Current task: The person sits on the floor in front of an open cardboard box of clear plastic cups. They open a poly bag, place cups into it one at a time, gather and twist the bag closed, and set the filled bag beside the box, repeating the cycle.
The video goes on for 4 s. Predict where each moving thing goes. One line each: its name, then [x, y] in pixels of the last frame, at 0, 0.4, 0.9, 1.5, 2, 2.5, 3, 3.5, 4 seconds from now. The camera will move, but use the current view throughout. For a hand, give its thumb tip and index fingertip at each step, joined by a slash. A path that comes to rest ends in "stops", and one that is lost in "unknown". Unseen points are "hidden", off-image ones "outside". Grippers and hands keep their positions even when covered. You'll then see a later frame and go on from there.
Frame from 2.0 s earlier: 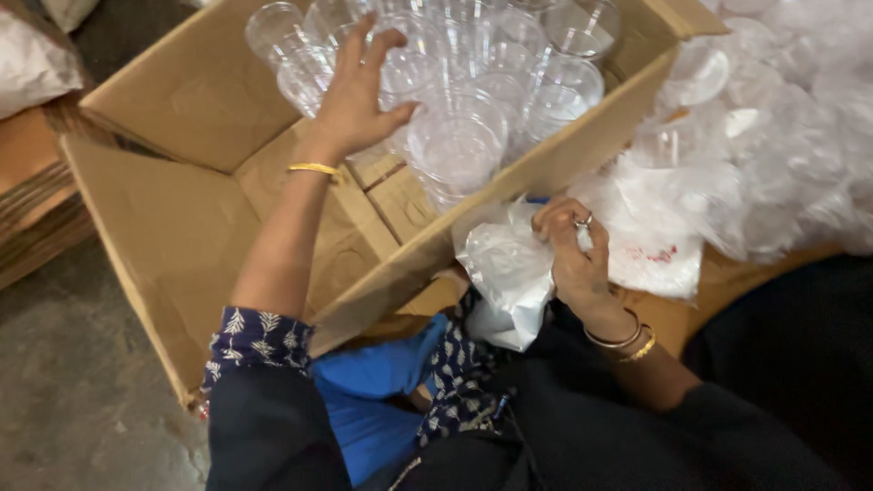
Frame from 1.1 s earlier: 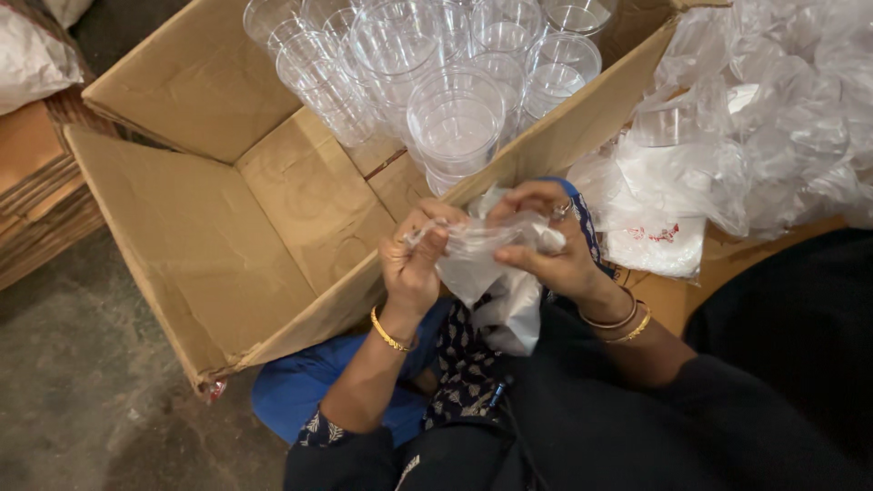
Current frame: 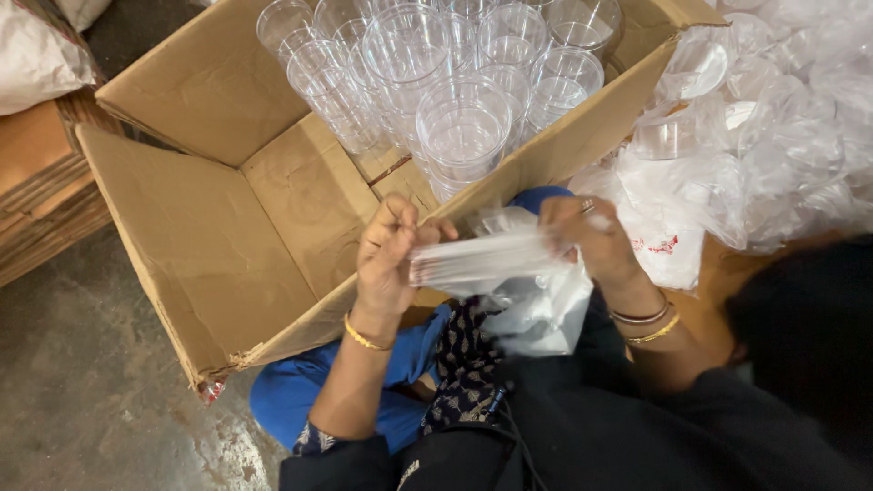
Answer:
bunch of thin poly bags: [543, 307] [588, 288] [573, 204] [604, 176] [612, 191] [681, 270] [551, 266] [527, 243] [522, 273]
clear poly bag: [484, 262] [489, 289] [489, 205] [470, 321] [509, 303] hidden hidden hidden hidden
clear plastic cup: [462, 124] [462, 124] [462, 124] [471, 242] [544, 310] hidden hidden hidden hidden
left hand: [414, 234]/[414, 231] [422, 246]/[405, 218] [426, 158]/[403, 125] [397, 239]/[430, 194] [503, 318]/[516, 289] [596, 257]/[586, 158] [533, 244]/[534, 232] [518, 239]/[518, 216] [506, 230]/[498, 224]
right hand: [551, 221]/[560, 243] [562, 233]/[587, 235] [506, 119]/[505, 112] [508, 222]/[510, 225] [521, 210]/[534, 205] [741, 227]/[749, 226] [585, 208]/[593, 179] [554, 229]/[556, 200] [533, 224]/[542, 215]

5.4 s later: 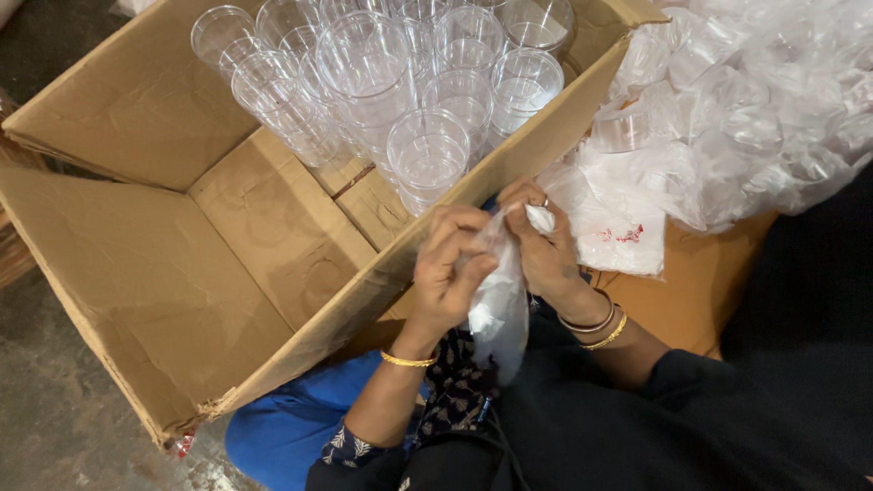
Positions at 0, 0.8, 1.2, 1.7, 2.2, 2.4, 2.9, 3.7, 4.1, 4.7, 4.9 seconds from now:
bunch of thin poly bags: [502, 303] [547, 145] [530, 126] [567, 171] [607, 213] [582, 194] [626, 188] [491, 395] [468, 447] [391, 435] [397, 413]
clear poly bag: [494, 266] [431, 147] [423, 136] [467, 228] [469, 271] [477, 330] [604, 140] hidden hidden hidden hidden
clear plastic cup: [428, 150] hidden hidden [413, 155] [425, 210] [428, 296] [586, 167] hidden hidden hidden hidden
clear poly bag: hidden hidden hidden hidden hidden hidden hidden hidden [467, 484] [383, 470] [370, 413]
left hand: [491, 257]/[487, 248] [340, 107]/[314, 86] [353, 97]/[328, 72] [361, 163]/[362, 130] [369, 203]/[393, 169] [398, 265]/[447, 247] [449, 283]/[448, 239] [450, 374]/[435, 350] [424, 427]/[418, 422] [296, 479]/[323, 457] [306, 434]/[322, 405]
right hand: [510, 205]/[503, 218] [455, 63]/[467, 63] [426, 57]/[430, 50] [466, 116]/[460, 102] [496, 186]/[485, 163] [477, 233]/[472, 225] [658, 84]/[668, 65] [481, 332]/[486, 329] [465, 393]/[473, 388] [362, 381]/[376, 379] [375, 343]/[375, 348]

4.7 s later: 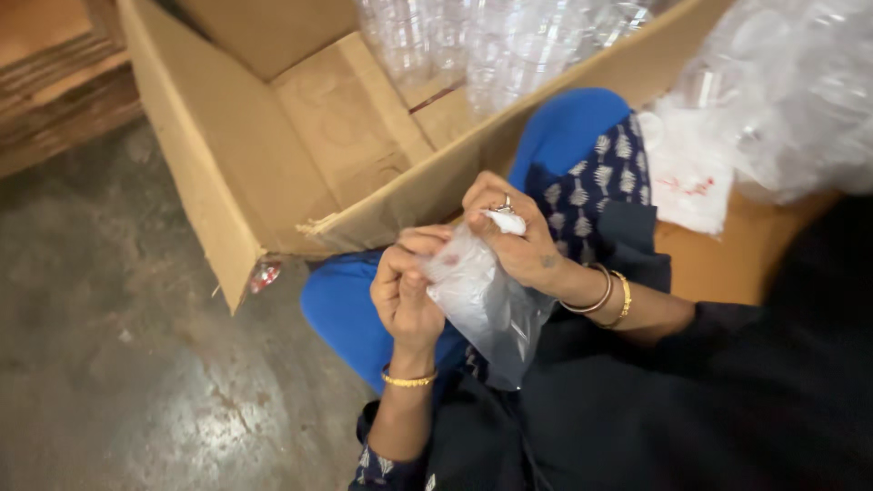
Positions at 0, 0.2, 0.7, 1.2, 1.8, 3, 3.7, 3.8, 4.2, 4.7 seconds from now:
bunch of thin poly bags: [484, 280] [496, 257] [541, 219] [595, 166] [601, 123] [632, 173] [765, 69] [777, 59] [579, 149] [601, 269]
clear poly bag: [480, 300] [478, 242] [531, 223] [561, 166] [551, 135] [589, 223] hidden hidden hidden hidden
clear plastic cup: [539, 33] [539, 33] [539, 33] [539, 33] [532, 42] [578, 137] hidden hidden hidden hidden
left hand: [410, 276]/[426, 276] [428, 233]/[437, 223] [480, 171]/[481, 175] [484, 101]/[474, 79] [499, 66]/[488, 52] [514, 153]/[552, 132] [562, 172]/[562, 134] [563, 174]/[565, 141] [546, 177]/[547, 139] outside
right hand: [469, 219]/[476, 227] [490, 181]/[482, 195] [546, 141]/[543, 164] [604, 85]/[619, 82] [605, 28]/[603, 32] [610, 118]/[619, 110] unknown

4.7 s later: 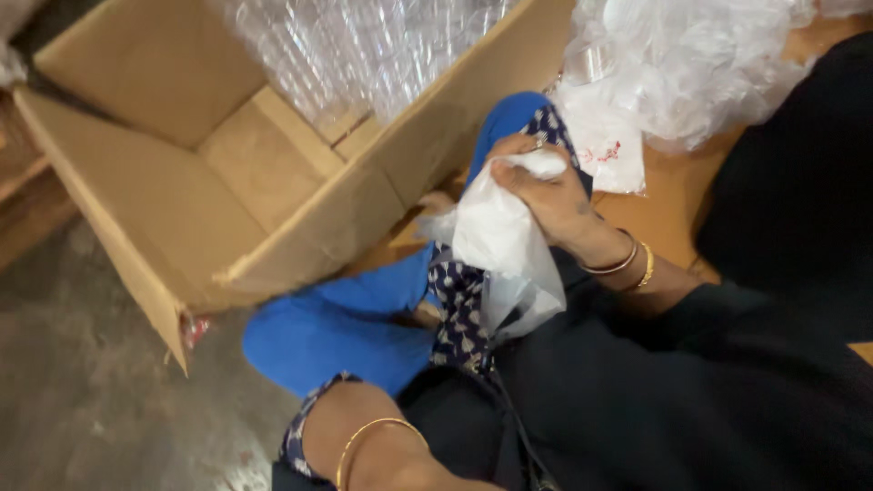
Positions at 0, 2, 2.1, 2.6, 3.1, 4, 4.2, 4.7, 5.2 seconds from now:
bunch of thin poly bags: [502, 245] outside outside [461, 65] [490, 118] [501, 42] outside [569, 12] outside
clear poly bag: hidden [431, 32] [442, 42] [448, 78] [452, 138] [430, 91] [446, 101] [541, 41] hidden
clear plastic cup: hidden hidden hidden [384, 13] [384, 13] [394, 48] [395, 66] [527, 82] hidden
left hand: outside/[507, 488] outside outside [432, 12]/[423, 6] [386, 78]/[388, 83] [366, 51]/[353, 50] [365, 54]/[380, 39] [399, 93]/[392, 63] [384, 73]/[379, 58]
right hand: [498, 168]/[497, 171] outside outside [444, 6]/[449, 5] [457, 52]/[479, 63] [453, 62]/[443, 47] [444, 10]/[444, 20] outside outside

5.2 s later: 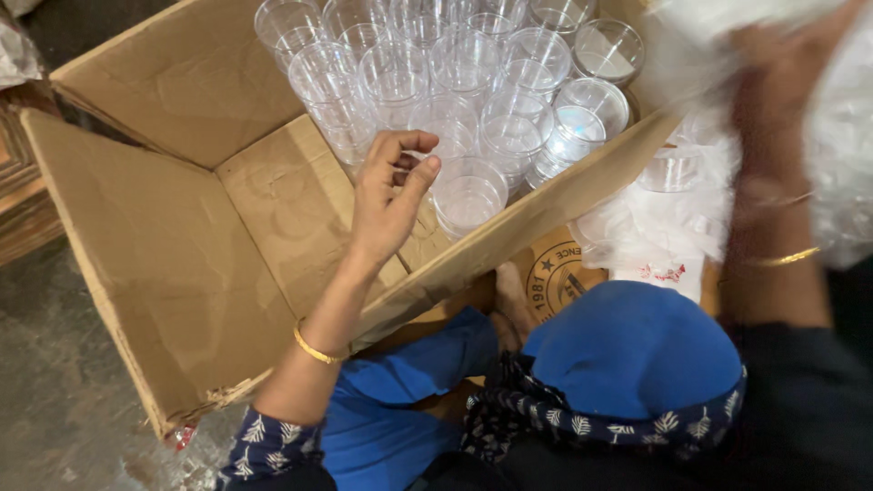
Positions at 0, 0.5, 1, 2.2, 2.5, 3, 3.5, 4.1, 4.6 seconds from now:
bunch of thin poly bags: [709, 48] [521, 185] [537, 176] [533, 171] [578, 126] [544, 161] [585, 124] [626, 170] [624, 108]
clear poly bag: hidden hidden hidden hidden [519, 192] [514, 186] [506, 211] [540, 321] [493, 167]
left hand: [437, 163]/[434, 142] [491, 166]/[483, 170] [513, 172]/[505, 168] [503, 149]/[500, 157] [524, 156]/[511, 150] [479, 156]/[488, 170] [464, 147]/[471, 158] [432, 280]/[430, 256] [440, 182]/[445, 186]
right hand: [692, 51]/outside [536, 159]/[557, 143] [543, 155]/[578, 129] [533, 145]/[549, 107] [535, 140]/[547, 123] [561, 116]/[545, 141] [545, 128]/[524, 149] [614, 217]/[616, 218] [525, 175]/[512, 154]

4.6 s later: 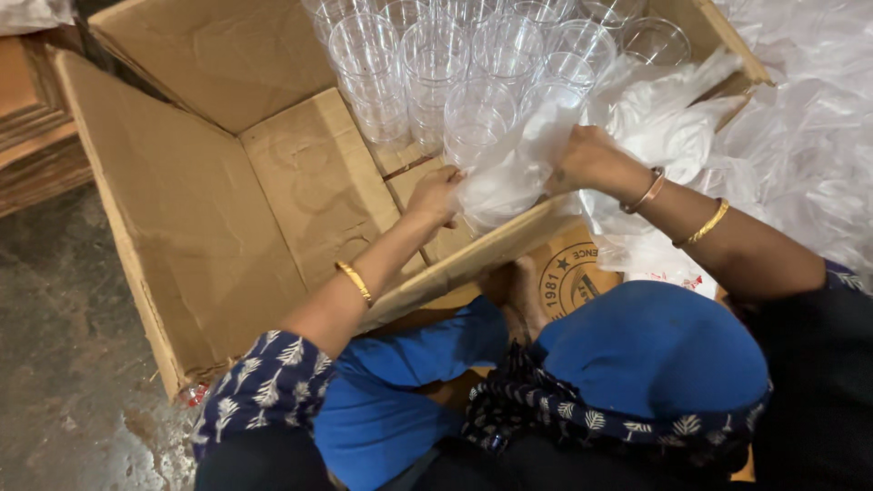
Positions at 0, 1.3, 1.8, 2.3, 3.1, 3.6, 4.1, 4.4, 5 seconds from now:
bunch of thin poly bags: [655, 123] [639, 106] [701, 83] [651, 117] [553, 183] [570, 149] [580, 151] [592, 172] [654, 92]
clear poly bag: [516, 166] [498, 236] [576, 225] hidden hidden hidden hidden hidden hidden
clear plastic cup: [491, 191] [479, 147] [542, 266] hidden hidden hidden hidden hidden hidden
clear poly bag: hidden hidden hidden hidden hidden [542, 200] [515, 227] [525, 255] [508, 163]
clear plastic cup: hidden hidden hidden [514, 189] [514, 189] [514, 189] [514, 189] [514, 189] [487, 140]
left hand: [462, 175]/[465, 180] [428, 161]/[458, 141] [509, 219]/[531, 188] [471, 159]/[473, 143] [522, 154]/[516, 152] [544, 167]/[533, 162] [449, 175]/[449, 181] [437, 230]/[431, 206] [455, 119]/[449, 108]
right hand: [546, 178]/[536, 156] [551, 140]/[551, 146] [680, 95]/[676, 91] unknown

